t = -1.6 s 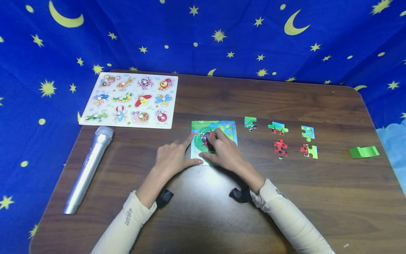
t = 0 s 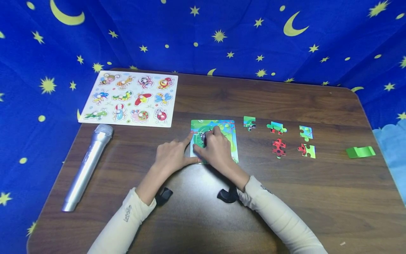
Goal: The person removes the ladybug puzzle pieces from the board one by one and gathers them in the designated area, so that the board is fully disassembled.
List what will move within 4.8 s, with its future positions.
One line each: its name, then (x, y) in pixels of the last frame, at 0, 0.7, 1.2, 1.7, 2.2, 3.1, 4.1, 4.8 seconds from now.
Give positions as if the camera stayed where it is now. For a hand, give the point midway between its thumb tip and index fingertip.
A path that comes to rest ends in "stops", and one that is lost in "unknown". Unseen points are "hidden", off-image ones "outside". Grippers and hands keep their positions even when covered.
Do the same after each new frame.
green puzzle piece with ladybug head: (200, 139) (200, 139) (200, 139) (205, 138) (231, 138) (249, 139) stops
left hand: (196, 145) (196, 145) (194, 142) (195, 142) (195, 143) (194, 143) (210, 156) (210, 155)
right hand: (199, 145) (199, 144) (200, 143) (203, 140) (228, 141) (248, 141) (224, 152) (223, 153)

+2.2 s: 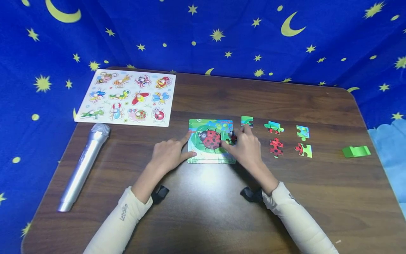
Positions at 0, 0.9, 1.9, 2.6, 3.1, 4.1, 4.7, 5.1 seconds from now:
green puzzle piece with ladybug head: (229, 138) (247, 138) stops
light green corner puzzle piece: (225, 155) (225, 155) (225, 155) (226, 153) (225, 153) (229, 154) (263, 160) (287, 164)
left hand: (193, 142) (192, 142) (208, 155) stops
right hand: (226, 140) (245, 141) (222, 151) (221, 152) (221, 152) (225, 155) (260, 162) (284, 165)

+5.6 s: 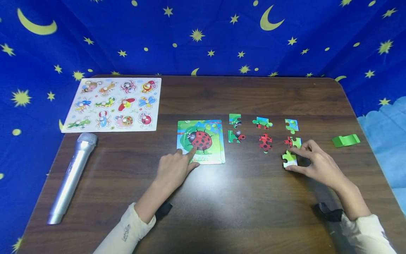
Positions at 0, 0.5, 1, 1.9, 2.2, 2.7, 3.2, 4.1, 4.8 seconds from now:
pale green two-tab edge puzzle piece: (202, 156) (202, 156) (202, 156) (202, 156) (201, 156) (201, 156) (201, 155) (214, 153) (256, 157)
left hand: (197, 156) (197, 157) (189, 155) stops
right hand: (287, 159) (279, 157) (239, 159) (202, 155) (202, 156) (203, 153) (203, 153) (217, 153) (259, 158)

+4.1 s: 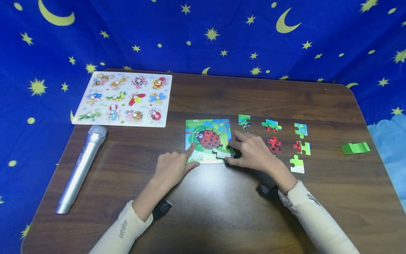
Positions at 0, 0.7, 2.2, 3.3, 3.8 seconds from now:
pale green two-tab edge puzzle piece: (223, 153) (265, 159) (273, 164) stops
right hand: (226, 153) (268, 161) (213, 156) (194, 150) (196, 150)

